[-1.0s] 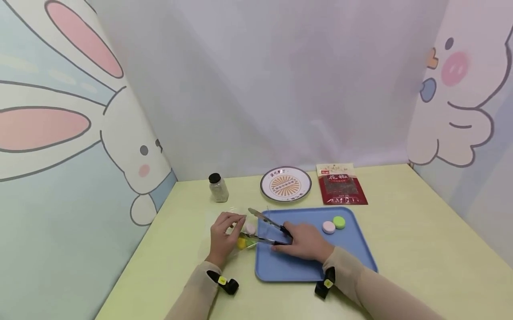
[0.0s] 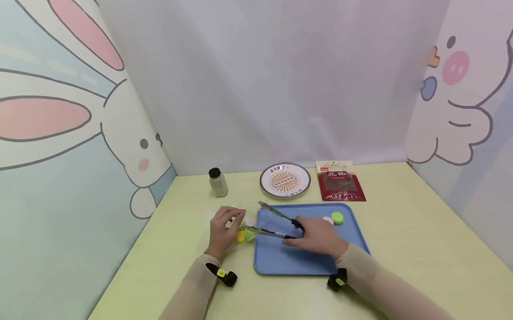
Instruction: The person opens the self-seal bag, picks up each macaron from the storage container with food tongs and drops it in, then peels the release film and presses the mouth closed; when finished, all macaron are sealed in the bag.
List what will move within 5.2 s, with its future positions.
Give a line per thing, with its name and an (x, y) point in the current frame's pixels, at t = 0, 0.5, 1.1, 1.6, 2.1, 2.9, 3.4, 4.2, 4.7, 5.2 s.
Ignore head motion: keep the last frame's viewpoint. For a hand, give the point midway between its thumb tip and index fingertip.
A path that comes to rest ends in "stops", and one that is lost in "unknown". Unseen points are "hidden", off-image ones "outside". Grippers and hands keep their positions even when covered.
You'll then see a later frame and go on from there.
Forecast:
metal tongs with black handles: (281, 226) (369, 220) (364, 220) (363, 221) (365, 219) (366, 220) (367, 219) (357, 208) (273, 219) (258, 220)
green macaron: (337, 218) (337, 218) (337, 218) (337, 218) (337, 218) (341, 209) (342, 208) (328, 195) (248, 215) (235, 222)
right hand: (293, 241) (382, 237) (380, 237) (374, 232) (373, 228) (374, 226) (376, 226) (364, 217) (279, 226) (260, 225)

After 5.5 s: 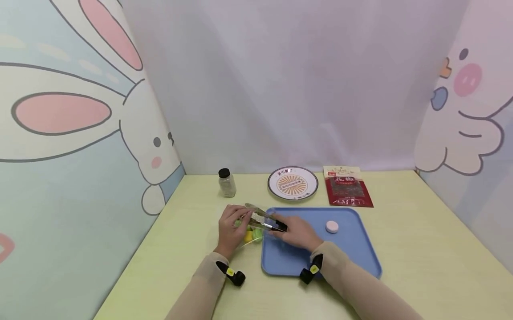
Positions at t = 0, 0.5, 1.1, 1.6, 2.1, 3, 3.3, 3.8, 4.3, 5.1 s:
metal tongs with black handles: (267, 221) (276, 224) (354, 219) (357, 232) (340, 222) (264, 223) (265, 223) (289, 224) (386, 219) (381, 224)
clear self-seal bag: (244, 225) (244, 226) (246, 225) (247, 224) (246, 225) (247, 227) (247, 226) (247, 226) (255, 225) (258, 221)
pink macaron: (332, 227) (332, 227) (332, 227) (331, 225) (314, 213) hidden hidden hidden hidden hidden
left hand: (251, 214) (250, 214) (251, 213) (251, 213) (252, 213) (250, 214) (251, 214) (252, 214) (254, 209) (272, 205)
right hand: (269, 227) (280, 231) (360, 230) (363, 239) (347, 232) (270, 230) (270, 231) (298, 234) (389, 223) (375, 218)

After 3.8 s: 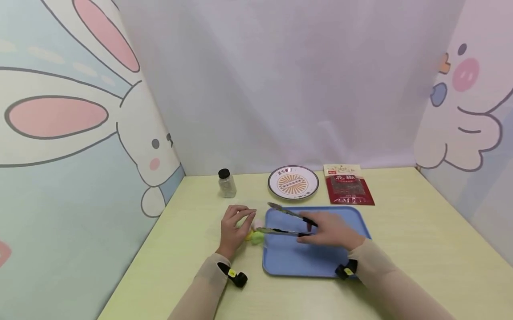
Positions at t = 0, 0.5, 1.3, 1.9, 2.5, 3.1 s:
metal tongs with black handles: (291, 224) (388, 218) (383, 223) (386, 229) stops
clear self-seal bag: (248, 227) (257, 225) (259, 222) (246, 209) (246, 202) (263, 200)
left hand: (254, 215) (255, 210) (273, 205) (255, 191) (245, 182) (257, 176)
right hand: (300, 234) (391, 221) (376, 216) (269, 223) (275, 210) (289, 207)

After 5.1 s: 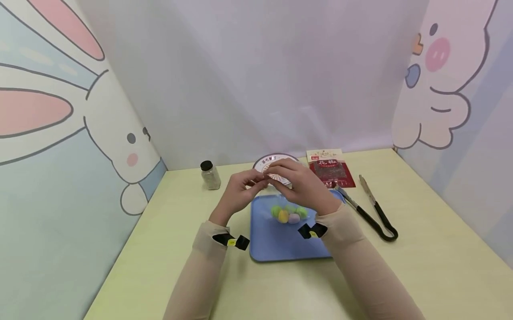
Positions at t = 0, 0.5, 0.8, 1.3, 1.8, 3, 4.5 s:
left hand: (269, 183) (266, 180) (261, 178) (261, 177) (259, 178) (263, 183) (272, 196)
right hand: (268, 182) (280, 169) (303, 167) (302, 185) (306, 181) (265, 186) (270, 194)

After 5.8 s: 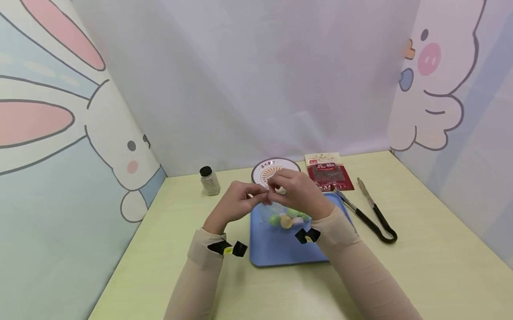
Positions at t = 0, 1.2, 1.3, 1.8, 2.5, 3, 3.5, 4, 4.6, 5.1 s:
clear self-seal bag: (285, 210) (283, 210) (283, 210) (279, 205) (227, 201) (228, 200) (230, 200) (237, 203) (280, 206) (279, 205)
thin release film strip: hidden hidden hidden (280, 173) (295, 186) (310, 212) hidden hidden hidden hidden
left hand: (271, 200) (267, 197) (268, 197) (260, 187) (204, 172) (206, 172) (215, 172) (221, 173) (247, 185) (249, 185)
right hand: (269, 191) (264, 195) (265, 193) (291, 164) (305, 189) (326, 207) (280, 198) (267, 197) (301, 186) (301, 187)

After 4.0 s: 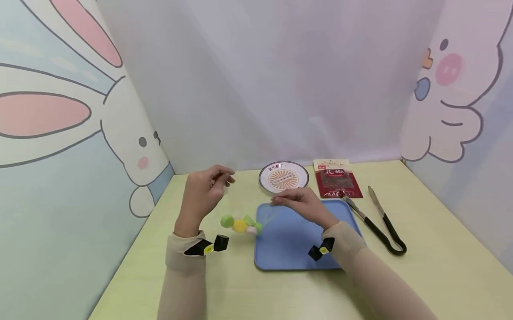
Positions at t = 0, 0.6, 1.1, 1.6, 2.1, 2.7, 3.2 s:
clear self-seal bag: (246, 205) (289, 210) (287, 210) (289, 210) (289, 213) stops
left hand: (231, 176) (256, 188) (259, 188) (262, 190) (258, 193) (263, 193) (274, 201)
right hand: (276, 201) (311, 192) (310, 192) (311, 194) (314, 191) (310, 195) (307, 200)

